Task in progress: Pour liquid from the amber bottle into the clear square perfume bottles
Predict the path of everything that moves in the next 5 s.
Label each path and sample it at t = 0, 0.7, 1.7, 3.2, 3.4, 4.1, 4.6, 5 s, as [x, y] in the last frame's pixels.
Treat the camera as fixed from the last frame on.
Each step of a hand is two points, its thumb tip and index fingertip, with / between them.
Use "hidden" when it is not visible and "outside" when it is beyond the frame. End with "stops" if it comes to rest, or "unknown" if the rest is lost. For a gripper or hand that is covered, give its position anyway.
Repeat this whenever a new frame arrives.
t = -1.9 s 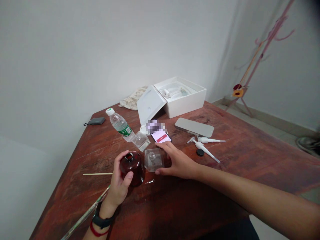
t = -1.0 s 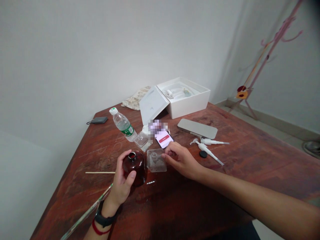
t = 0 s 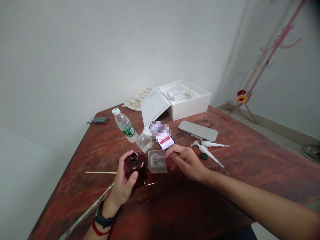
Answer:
right hand: [168, 155]/[171, 169] [163, 162]/[181, 172] [159, 165]/[177, 176] [158, 170]/[175, 177] [158, 170]/[175, 177] [161, 174]/[177, 175] stops

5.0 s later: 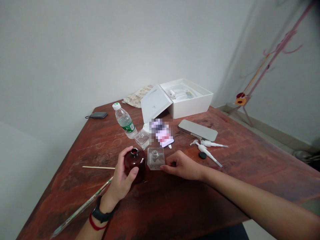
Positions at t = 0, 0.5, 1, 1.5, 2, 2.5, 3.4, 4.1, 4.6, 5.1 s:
amber bottle: [135, 164] [135, 163] [136, 162] [136, 161] [135, 163] [129, 160] [119, 154] [126, 158] stops
clear square perfume bottle: [156, 159] [156, 159] [156, 159] [156, 159] [156, 159] [156, 159] [156, 159] [156, 159] [169, 158] [188, 131]
left hand: [137, 165]/[132, 148] [136, 164]/[131, 148] [138, 166]/[134, 148] [140, 168]/[130, 145] [145, 174]/[136, 151] unknown
right hand: [159, 169]/[177, 171] [159, 169]/[176, 172] [158, 171]/[177, 173] [158, 169]/[176, 175] [158, 168]/[176, 175] [159, 168]/[176, 176] [161, 166]/[179, 174] [161, 170]/[156, 146] [174, 163]/[164, 142] [187, 134]/[187, 117]

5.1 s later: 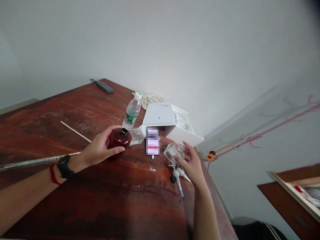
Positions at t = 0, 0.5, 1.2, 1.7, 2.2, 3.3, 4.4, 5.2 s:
amber bottle: [119, 141] [121, 143] [122, 144] [123, 149] [129, 161] [126, 166] [128, 145] [128, 146]
clear square perfume bottle: [174, 153] [172, 153] [169, 153] stops
left hand: [124, 148]/[122, 129] [126, 151]/[125, 130] [127, 152]/[126, 132] [128, 156]/[129, 134] [128, 172]/[134, 145] [124, 191]/[135, 150] [130, 153]/[128, 127] [145, 125]/[140, 123]
right hand: [174, 155]/[181, 142] [171, 156]/[175, 144] [169, 157]/[175, 142] [168, 155]/[172, 143] [148, 165]/[144, 163] [156, 160]/[151, 162] [152, 163]/[148, 163] [149, 165]/[145, 167]

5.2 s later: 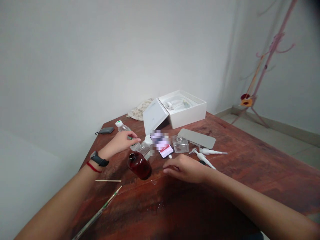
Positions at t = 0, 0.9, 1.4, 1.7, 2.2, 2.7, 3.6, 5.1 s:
clear square perfume bottle: [145, 150] [145, 150] [147, 152] [141, 142] [151, 141] [162, 185] [160, 177] [164, 173]
left hand: [140, 141]/[137, 141] [151, 156]/[149, 143] [149, 156]/[144, 148] [148, 146]/[142, 136] [158, 147]/[148, 134] [168, 200]/[163, 151] [128, 166]/[126, 154] [141, 179]/[137, 160]
right hand: [165, 171]/[165, 174] [165, 175]/[164, 175] [165, 176]/[165, 174] [165, 171]/[166, 171] [165, 172]/[161, 146] [166, 215]/[152, 172] [163, 198]/[159, 165] [169, 183]/[160, 156]

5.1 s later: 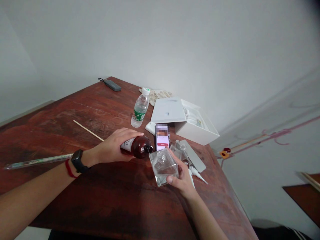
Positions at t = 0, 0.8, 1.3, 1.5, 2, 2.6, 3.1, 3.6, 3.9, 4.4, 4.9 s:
amber bottle: [136, 146] [138, 148] [138, 149] [138, 149] [138, 149] [138, 151] [139, 152] [139, 151] [139, 152] [140, 152] [139, 145]
left hand: [133, 155]/[142, 137] [134, 153]/[144, 138] [133, 154]/[145, 139] [133, 154]/[145, 139] [132, 155]/[145, 140] [133, 156]/[145, 141] [133, 157]/[145, 141] [135, 158]/[146, 141] [137, 161]/[146, 141] [139, 164]/[147, 141] [141, 159]/[144, 137]
right hand: [167, 178]/[164, 149] [166, 182]/[161, 151] [167, 179]/[159, 154] [170, 176]/[159, 156] [169, 172]/[159, 155] [169, 171]/[160, 156] [171, 171]/[160, 157] [172, 171]/[160, 157] [173, 172]/[161, 156] [175, 172]/[163, 154] [171, 179]/[162, 154]

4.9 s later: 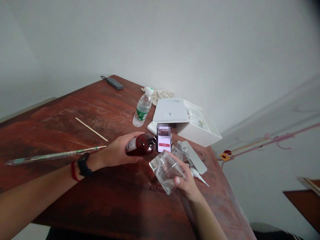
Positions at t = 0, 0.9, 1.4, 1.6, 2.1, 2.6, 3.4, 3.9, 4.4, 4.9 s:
amber bottle: [141, 145] [144, 155] [144, 156] [144, 156] [144, 158] stops
clear square perfume bottle: [167, 172] [179, 159] [178, 161] [179, 162] [177, 162] [178, 163] [180, 163] stops
left hand: [142, 159]/[146, 137] [145, 175]/[152, 145] [144, 175]/[149, 145] [145, 175]/[149, 145] [144, 175]/[149, 145] [145, 177]/[151, 146] stops
right hand: [173, 181]/[164, 154] [181, 171]/[179, 146] [176, 171]/[179, 145] [176, 172]/[179, 146] [173, 175]/[180, 148] [174, 176]/[183, 152] [177, 178]/[184, 153] stops

